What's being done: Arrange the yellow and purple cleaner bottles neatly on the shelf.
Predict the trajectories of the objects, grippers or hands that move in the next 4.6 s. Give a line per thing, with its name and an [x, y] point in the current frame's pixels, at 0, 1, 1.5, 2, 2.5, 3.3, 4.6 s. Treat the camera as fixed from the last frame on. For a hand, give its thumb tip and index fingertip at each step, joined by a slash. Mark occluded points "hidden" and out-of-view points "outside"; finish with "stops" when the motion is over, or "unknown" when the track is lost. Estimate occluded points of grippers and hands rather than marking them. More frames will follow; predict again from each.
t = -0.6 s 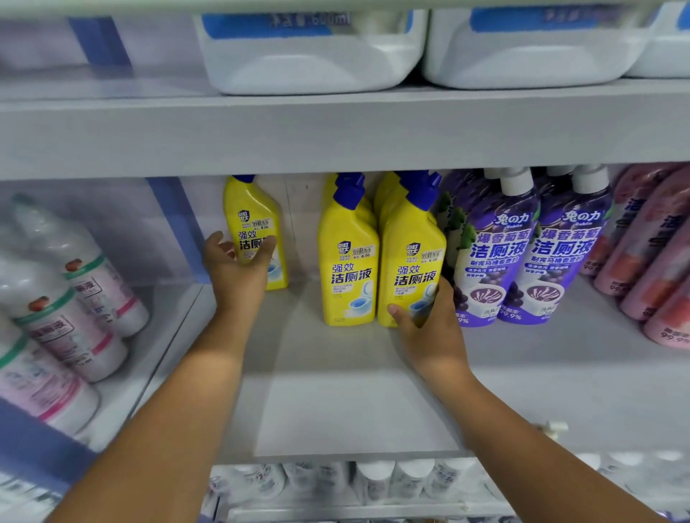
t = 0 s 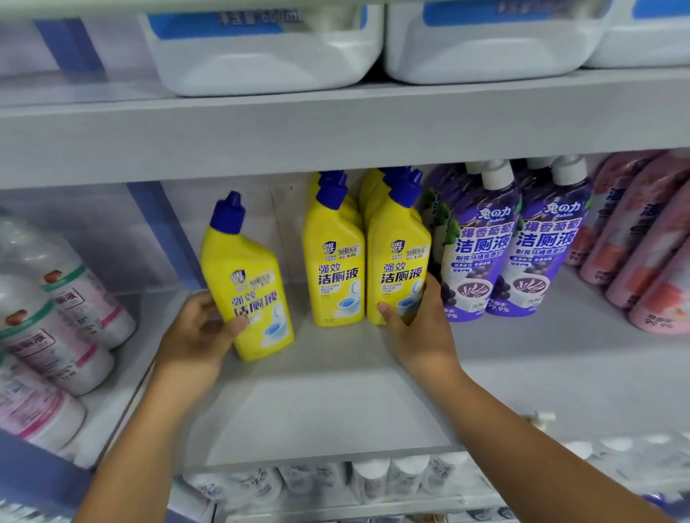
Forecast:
yellow cleaner bottle with blue cap: [246, 286] [337, 279] [336, 280] [337, 280] [338, 279] [335, 277] [329, 282]
left hand: [251, 317]/[234, 299] [334, 312]/[319, 289] [288, 205]/[312, 221] [288, 217]/[331, 229] [288, 217]/[330, 227] [337, 297]/[317, 282] [334, 314]/[313, 291]
right hand: [379, 304]/[410, 275] [384, 304]/[412, 272] [427, 199]/[408, 213] [407, 206]/[399, 218] [405, 206]/[390, 222] [379, 263]/[393, 244] [381, 284]/[396, 255]

